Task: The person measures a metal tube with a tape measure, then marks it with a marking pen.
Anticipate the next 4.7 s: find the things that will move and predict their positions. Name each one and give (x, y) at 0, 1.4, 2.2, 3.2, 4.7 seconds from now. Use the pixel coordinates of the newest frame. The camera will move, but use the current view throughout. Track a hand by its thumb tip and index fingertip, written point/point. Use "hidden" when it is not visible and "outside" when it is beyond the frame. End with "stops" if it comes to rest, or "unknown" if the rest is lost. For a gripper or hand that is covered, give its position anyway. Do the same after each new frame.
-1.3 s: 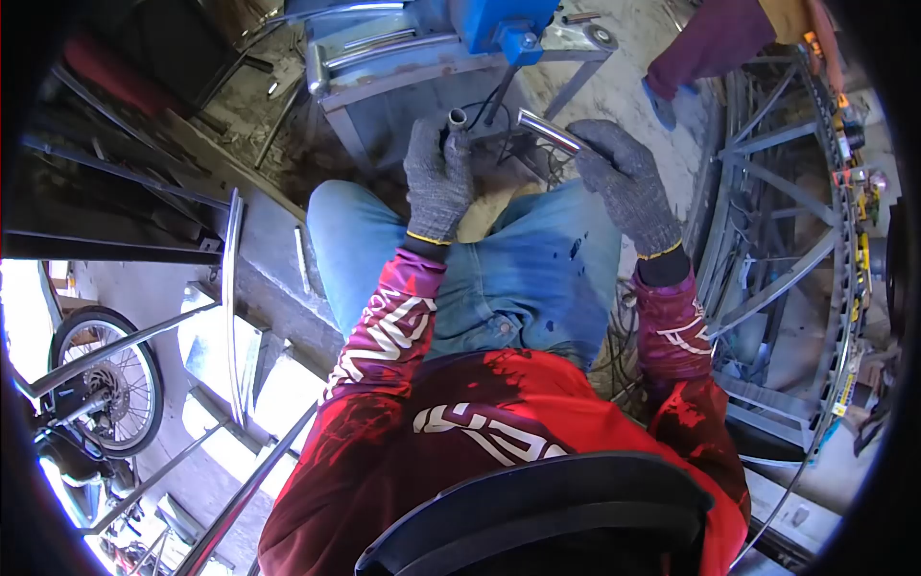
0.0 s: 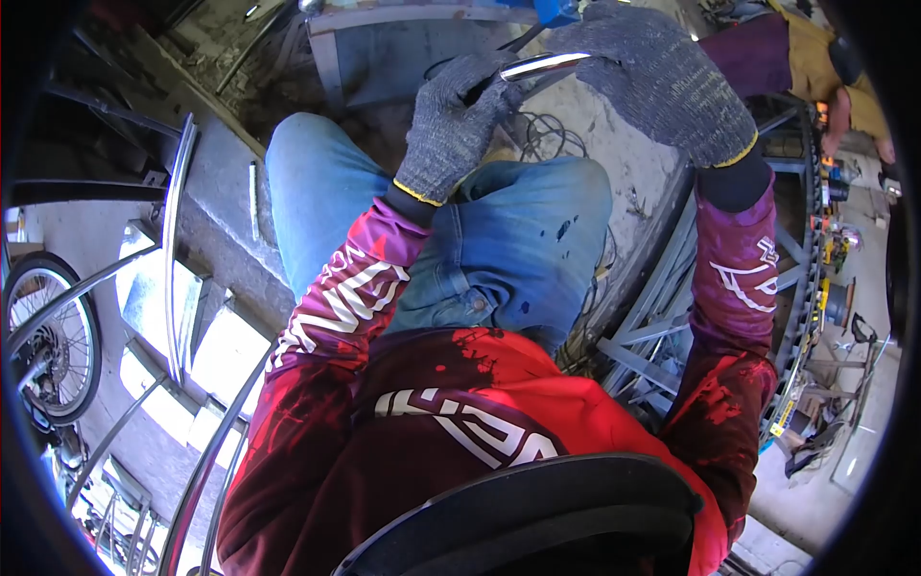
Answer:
long steel tube: (482, 98) (482, 108) (486, 100) (475, 106) (461, 127)
short curved chrome tube: (568, 59) (584, 31) (572, 31) stops
left hand: (514, 91)/(509, 71) (513, 50)/(520, 40) (510, 45)/(519, 39) (504, 52)/(508, 46) (451, 332)/(449, 310)
right hand: (602, 65)/(573, 39) (591, 33)/(577, 30) (586, 39)/(565, 22) (597, 40)/(584, 29) (584, 35)/(568, 20)

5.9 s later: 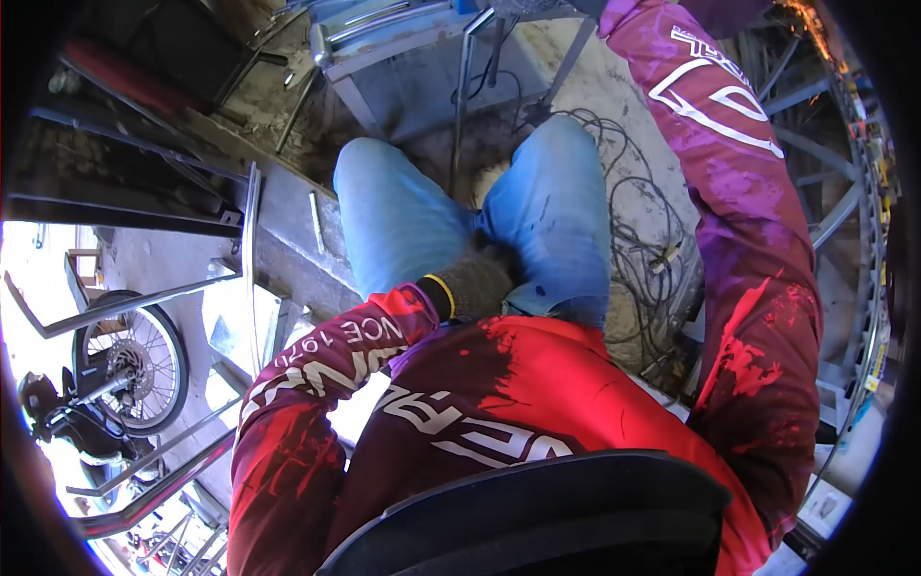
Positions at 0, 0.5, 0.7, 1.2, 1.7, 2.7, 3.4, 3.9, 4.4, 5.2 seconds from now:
long steel tube: (459, 112) (449, 111) (448, 107) (454, 106) (452, 106) (445, 104) (447, 75) (464, 67) (468, 89) (486, 92)
short curved chrome tube: (488, 14) (487, 11) (488, 11) (495, 9) (494, 10) (494, 7) (512, 9) (511, 8) (493, 10) (492, 11)
left hand: (503, 298)/(505, 280) (497, 297)/(504, 281) (498, 293)/(502, 278) (500, 292)/(506, 274) (500, 283)/(503, 269) (509, 284)/(513, 277) (475, 69)/(462, 50) (485, 41)/(477, 34) (475, 42)/(477, 34) (471, 26)/(476, 24)
right hand: (501, 36)/(503, 36) (487, 16)/(487, 15) (494, 6)/(492, 5) (499, 0)/(497, 0) (503, 4)/(499, 3) (504, 11)/(488, 10) (526, 7)/outside (526, 1)/outside (523, 17)/(525, 9) (588, 81)/(592, 76)

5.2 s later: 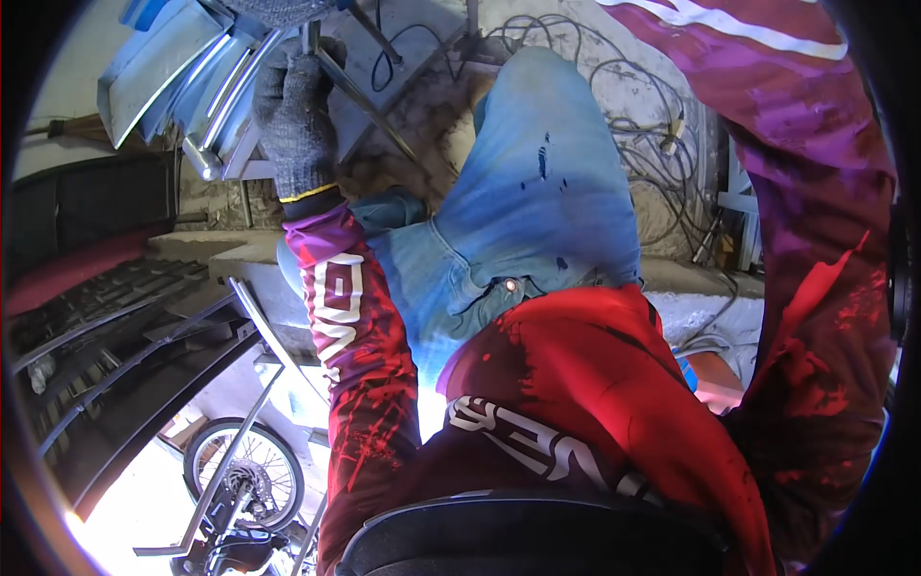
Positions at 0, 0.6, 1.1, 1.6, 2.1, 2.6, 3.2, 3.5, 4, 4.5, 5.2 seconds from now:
long steel tube: (377, 118) (382, 122) (378, 124) (351, 127) (344, 116) (366, 173) (362, 176) (360, 173) (365, 173) (356, 129) (358, 127)
short curved chrome tube: (311, 26) (313, 36) (316, 37) (319, 37) (373, 54) (445, 91) (434, 96) (429, 99) (428, 100) (433, 43) (307, 7)
left hand: (305, 59)/(312, 46) (288, 57)/(305, 42) (326, 51)/(322, 33) (320, 71)/(319, 48) (369, 100)/(355, 79) (433, 127)/(413, 96) (427, 126)/(411, 96) (427, 133)/(418, 99) (429, 127)/(419, 100) (388, 101)/(380, 79) (302, 70)/(306, 53)
right hand: (493, 32)/(495, 19) (511, 58)/(517, 46) (503, 64)/(509, 52) (351, 34)/(357, 19) (405, 48)/(355, 45) (504, 83)/(419, 72) (498, 86)/(405, 78) (503, 99)/(400, 80) (487, 92)/(401, 84) outside (505, 83)/(504, 41)

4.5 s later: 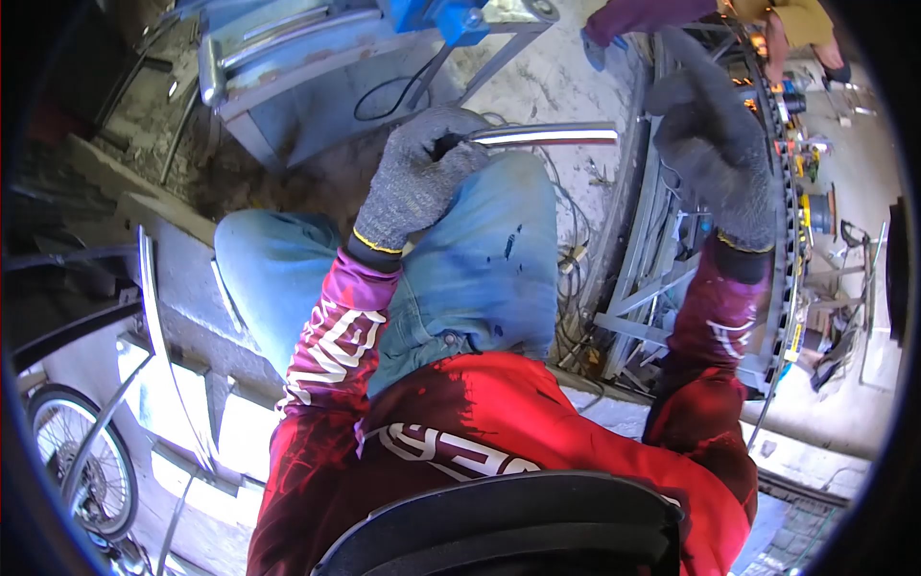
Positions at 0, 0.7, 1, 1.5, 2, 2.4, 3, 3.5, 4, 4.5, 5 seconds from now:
long steel tube: (436, 153) (419, 150) (423, 152) (420, 159) (380, 151) (371, 152) (411, 166) (364, 148) (363, 135) (370, 137) (375, 136)
short curved chrome tube: (544, 135) (457, 28) (490, 44) (464, 61) (454, 58) (451, 59) (436, 63) (422, 67) (482, 61) (485, 71) (467, 88)
left hand: (479, 150)/(485, 130) (419, 72)/(422, 61) (424, 85)/(426, 66) (434, 103)/(438, 70) (386, 168)/(377, 141) (377, 170)/(363, 142) (347, 162)/(350, 138) (379, 158)/(370, 144) (382, 138)/(368, 129) (384, 140)/(365, 129) (400, 139)/(371, 136)
right hand: (663, 151)/(654, 66) (541, 181)/(552, 151) (513, 53)/(520, 9) (499, 51)/(492, 41) (483, 56)/(480, 49) (480, 63)/(480, 57) (485, 128)/(485, 115) (468, 110)/(467, 90) (521, 54)/(507, 32) (528, 68)/(517, 55) (496, 86)/(486, 65)

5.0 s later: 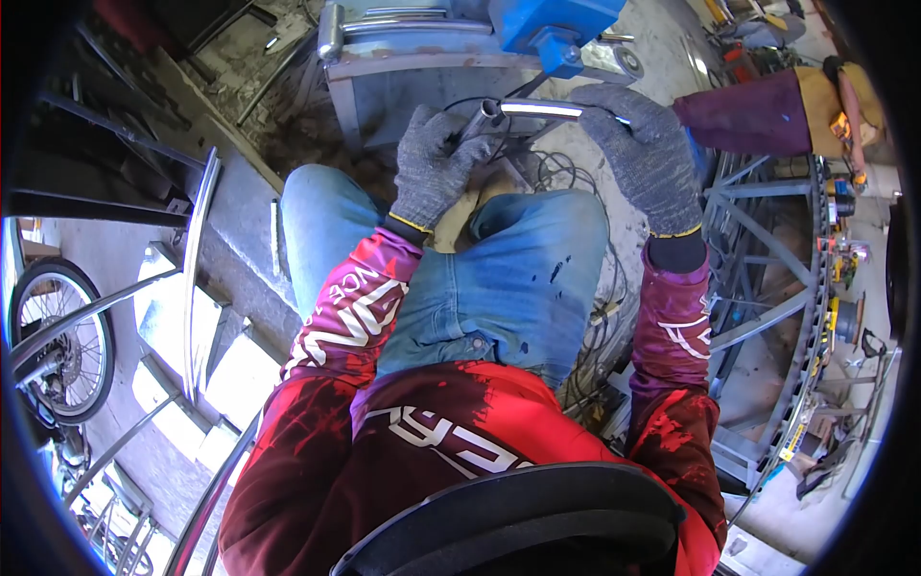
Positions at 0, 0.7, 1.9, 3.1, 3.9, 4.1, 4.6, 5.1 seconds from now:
short curved chrome tube: (561, 111) (540, 110) stops
left hand: (488, 143)/(463, 133) (492, 150)/(468, 138) (491, 150)/(470, 139) (496, 137)/(497, 119) (492, 138)/(493, 123) (489, 141)/(491, 121) stops
right hand: (586, 115)/(580, 96) (570, 115)/(561, 88) (563, 111)/(556, 85) (563, 122)/(553, 91) (566, 123)/(557, 97) (569, 130)/(552, 99) (572, 132)/(545, 98) (574, 121)/(551, 96)

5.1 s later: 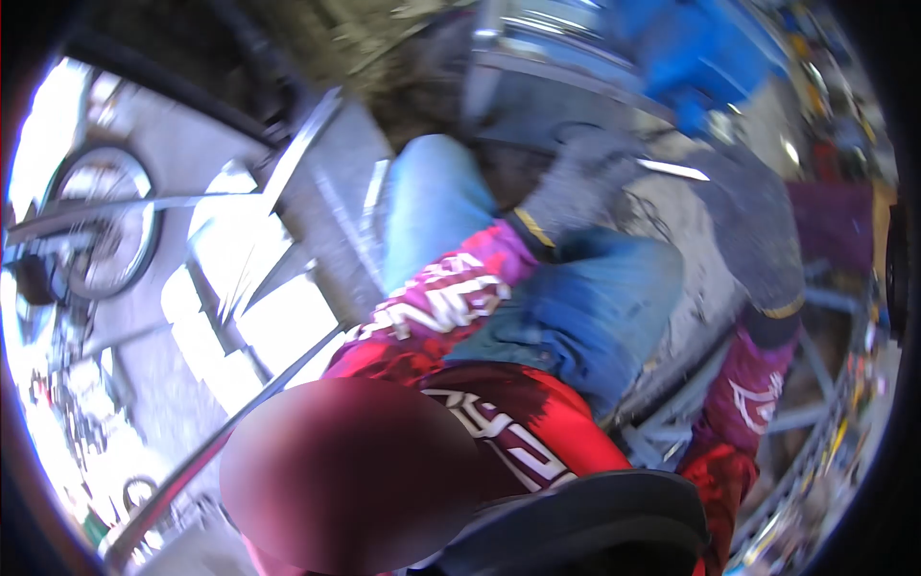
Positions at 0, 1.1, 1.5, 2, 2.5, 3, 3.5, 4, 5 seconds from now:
long steel tube: (604, 176) hidden hidden (337, 73) (324, 154) (310, 190) (292, 183) (328, 181) hidden
short curved chrome tube: (688, 173) (672, 219) (656, 207) (651, 206) (655, 208) (652, 212) (662, 207) (591, 189) (574, 11)
right hand: (712, 190)/(702, 162) (655, 230)/(653, 219) (651, 212)/(640, 206) (638, 211)/(634, 192) (642, 216)/(642, 197) (639, 218)/(639, 202) (646, 215)/(647, 202) (585, 222)/(583, 205) (602, 209)/(596, 200)

